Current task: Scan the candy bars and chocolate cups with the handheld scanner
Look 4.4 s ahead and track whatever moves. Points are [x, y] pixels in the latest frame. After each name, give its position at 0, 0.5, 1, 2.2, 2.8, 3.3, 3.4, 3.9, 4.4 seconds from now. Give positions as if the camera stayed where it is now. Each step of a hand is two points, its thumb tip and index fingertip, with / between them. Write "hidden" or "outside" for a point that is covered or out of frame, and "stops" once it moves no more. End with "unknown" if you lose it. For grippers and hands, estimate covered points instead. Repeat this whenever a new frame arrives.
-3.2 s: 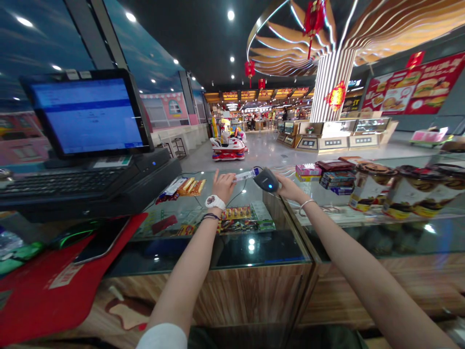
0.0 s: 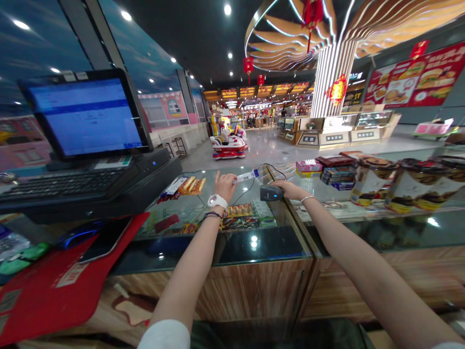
white and blue candy bar: [246, 176] [251, 177] [244, 184] [175, 181] [174, 187] [175, 188] [176, 187] [174, 184] [174, 184]
left hand: [235, 183]/[238, 181] [239, 184]/[243, 181] [241, 190]/[243, 189] [171, 194]/[172, 193] [170, 193]/[171, 194] [174, 190]/[175, 195] [173, 191]/[176, 196] [175, 193]/[176, 189] [191, 194]/[194, 185]
right hand: [279, 194]/[267, 191] [275, 181]/[264, 173] [252, 187]/[246, 187] [185, 200]/[174, 192] [184, 204]/[179, 192] stops

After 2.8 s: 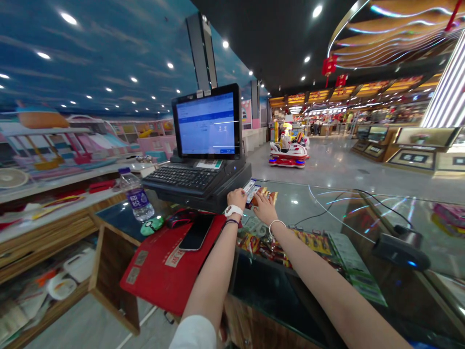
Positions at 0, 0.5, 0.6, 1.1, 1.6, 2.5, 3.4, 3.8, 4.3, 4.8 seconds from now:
left hand: [245, 194]/[245, 195] [249, 193]/[248, 197] [249, 193]/[249, 198] [251, 196]/[251, 192] [272, 204]/[274, 195] [455, 264]/[458, 244] outside outside outside outside

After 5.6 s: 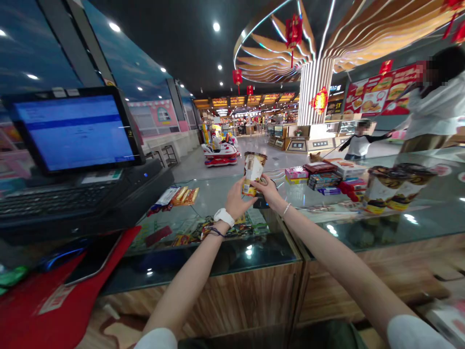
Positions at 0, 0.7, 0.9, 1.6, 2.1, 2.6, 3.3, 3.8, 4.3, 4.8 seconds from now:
black handheld barcode scanner: [261, 202] [261, 202] [261, 202] [261, 202] [261, 202] [261, 202] [266, 202] [260, 198] [264, 186] [259, 193]
white and yellow chocolate cup: [254, 173] [254, 175] [254, 178] [258, 186] [256, 186] [249, 182] [245, 184] [243, 184] [242, 184] [239, 188]
left hand: [254, 197]/[246, 176] [244, 189]/[241, 176] [243, 191]/[241, 178] [246, 196]/[245, 181] [245, 195]/[244, 182] [236, 192]/[235, 181] [233, 194]/[232, 182] stops
right hand: [252, 182]/[257, 174] [256, 185]/[263, 174] [262, 185]/[271, 164] [265, 191]/[256, 176] [262, 192]/[254, 177] [275, 188]/[267, 182] [276, 201]/[261, 194] [268, 203]/[257, 194] [270, 197]/[264, 188] [267, 202]/[265, 196]

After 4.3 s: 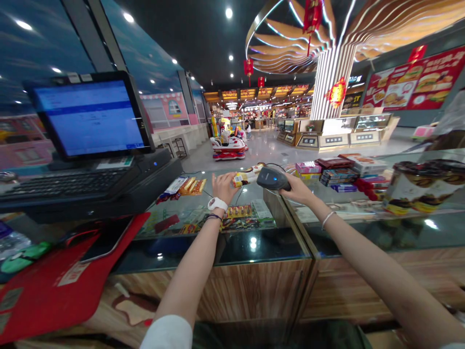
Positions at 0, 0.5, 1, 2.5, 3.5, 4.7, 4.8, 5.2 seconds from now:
black handheld barcode scanner: [272, 178] [267, 186] [267, 187] [279, 195] stops
white and yellow chocolate cup: [249, 175] [247, 179] [245, 180] [250, 175] [247, 169] [161, 197] [158, 197] [155, 198]
left hand: [239, 186]/[238, 174] [236, 187]/[237, 176] [237, 188]/[237, 177] [238, 186]/[236, 175] [244, 185]/[236, 178] [165, 216]/[161, 207] [163, 216]/[158, 209] [155, 217]/[160, 216]
right hand: [278, 190]/[273, 181] [275, 196]/[273, 189] [274, 197]/[272, 188] [291, 191]/[274, 185] [243, 180]/[253, 169] unknown

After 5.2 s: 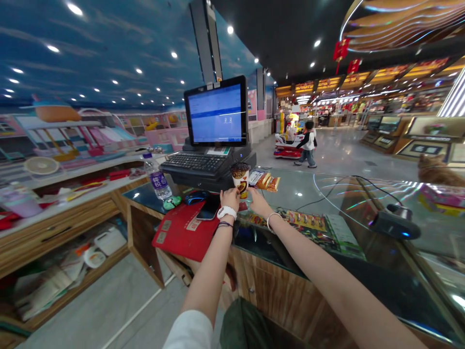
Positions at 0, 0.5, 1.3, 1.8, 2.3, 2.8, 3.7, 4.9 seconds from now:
white and yellow chocolate cup: outside outside outside outside outside outside outside [375, 164]
left hand: [238, 195]/[241, 195] [236, 199]/[243, 193] [272, 205]/[275, 190] [364, 229]/[373, 212] outside outside outside [364, 187]/[353, 168]
right hand: [253, 204]/[244, 190] [250, 205]/[241, 193] [285, 211]/[278, 189] [396, 232]/[387, 205] outside outside outside [366, 182]/[386, 167]

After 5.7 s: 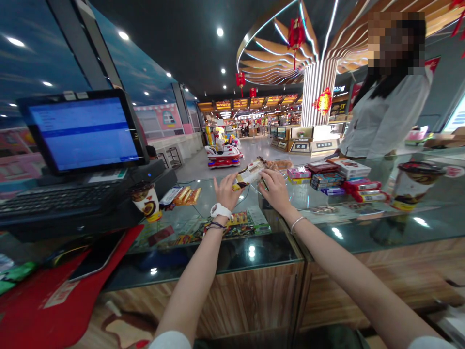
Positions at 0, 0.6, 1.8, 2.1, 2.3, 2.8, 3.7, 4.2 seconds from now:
black handheld barcode scanner: [265, 203] [265, 203] [270, 201] [271, 201] [271, 201] [269, 180] [264, 190] [265, 191]
white and yellow chocolate cup: [249, 174] [255, 180] [250, 178] [250, 178] [249, 180] [247, 182] stops
left hand: [242, 186]/[239, 173] [244, 188]/[243, 174] [236, 189]/[236, 178] [236, 189]/[236, 179] stops
right hand: [261, 184]/[256, 173] [263, 187]/[258, 171] [286, 196]/[270, 189] [281, 201]/[266, 195] [280, 200]/[266, 196] [274, 192]/[269, 183] [271, 199]/[268, 195] [272, 201]/[265, 189]

